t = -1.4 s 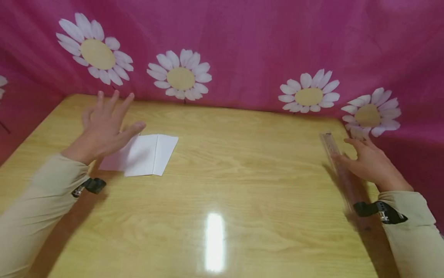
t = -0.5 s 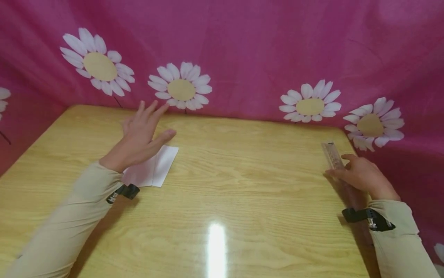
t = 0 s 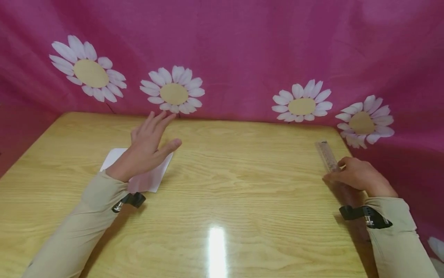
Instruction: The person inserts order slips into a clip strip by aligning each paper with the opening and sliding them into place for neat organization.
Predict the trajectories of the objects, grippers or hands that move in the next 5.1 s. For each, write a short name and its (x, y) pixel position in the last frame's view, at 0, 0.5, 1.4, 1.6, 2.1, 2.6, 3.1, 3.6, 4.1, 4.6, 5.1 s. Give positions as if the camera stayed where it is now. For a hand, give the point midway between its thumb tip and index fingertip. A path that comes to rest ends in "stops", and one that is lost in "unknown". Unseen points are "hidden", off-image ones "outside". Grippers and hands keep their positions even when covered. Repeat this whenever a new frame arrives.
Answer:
clear plastic clip strip: (342, 185) (339, 184) (335, 181) (332, 180) (325, 174) (315, 168) (304, 164) (306, 165) (305, 165) (304, 167) (300, 166)
left hand: (183, 127) (185, 132) (205, 138) (212, 140) (230, 146) (244, 148) (263, 151) (276, 152) (283, 154) (277, 153) (270, 151)
right hand: (331, 173) (332, 171) (331, 181) (330, 180) (325, 175) (319, 169) (313, 166) (311, 166) (310, 166) (314, 168) (317, 167)

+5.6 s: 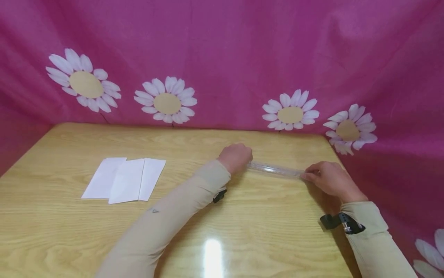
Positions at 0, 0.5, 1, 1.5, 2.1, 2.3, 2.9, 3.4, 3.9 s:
clear plastic clip strip: (280, 171) (275, 170) (267, 170) (256, 167) (241, 164) (236, 163) (222, 160) (213, 159) (213, 159)
left hand: (249, 160) (244, 160) (236, 163) (227, 160) (215, 157) (211, 156) (195, 154) (186, 153) (183, 150)
right hand: (302, 175) (299, 173) (292, 172) (282, 167) (269, 163) (264, 162) (251, 158) (243, 156) (243, 156)

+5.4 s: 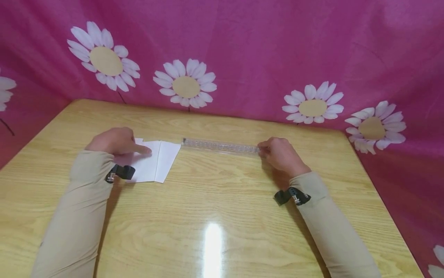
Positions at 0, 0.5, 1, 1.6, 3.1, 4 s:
white paper order slip: (142, 161) (142, 160) (143, 158) (139, 142) (157, 137) (167, 142)
left hand: (147, 155) (144, 161) (143, 152) (144, 136) (158, 132) (168, 134)

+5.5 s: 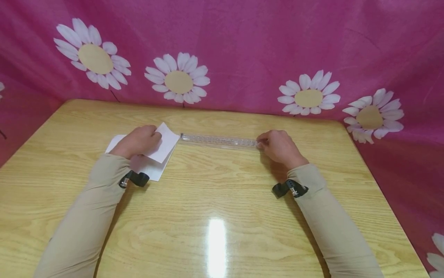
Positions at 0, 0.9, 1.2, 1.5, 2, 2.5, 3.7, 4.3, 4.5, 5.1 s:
white paper order slip: (160, 143) (160, 146) (162, 143) (162, 145) (166, 145) (169, 147) (175, 148) (180, 150) (183, 150) (188, 149)
left hand: (164, 136) (168, 140) (169, 142) (167, 143) (171, 146) (174, 144) (174, 149) (181, 150) (183, 149) (188, 151)

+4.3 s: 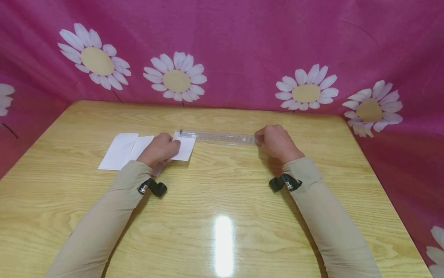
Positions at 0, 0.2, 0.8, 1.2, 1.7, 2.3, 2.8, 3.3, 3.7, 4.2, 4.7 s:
white paper order slip: (179, 147) (182, 147) (186, 146) (191, 146) (196, 147) (202, 147) (206, 147) (211, 148) (216, 148) (217, 148) (222, 149)
left hand: (180, 147) (182, 146) (186, 148) (191, 148) (197, 147) (204, 147) (208, 148) (213, 148) (217, 148) (225, 150) (229, 152)

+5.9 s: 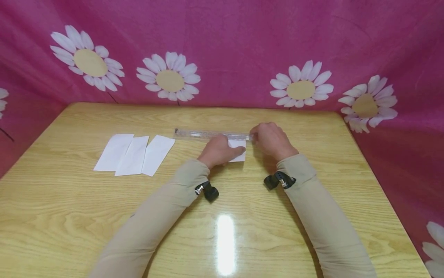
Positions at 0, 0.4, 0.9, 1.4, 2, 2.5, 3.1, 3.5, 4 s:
white paper order slip: (232, 149) (237, 150) (242, 149) (248, 150) (254, 151) (255, 154) (254, 155) (254, 155) (257, 153)
left hand: (239, 151) (243, 151) (250, 151) (256, 153) (262, 152) (254, 151) (247, 153) stops

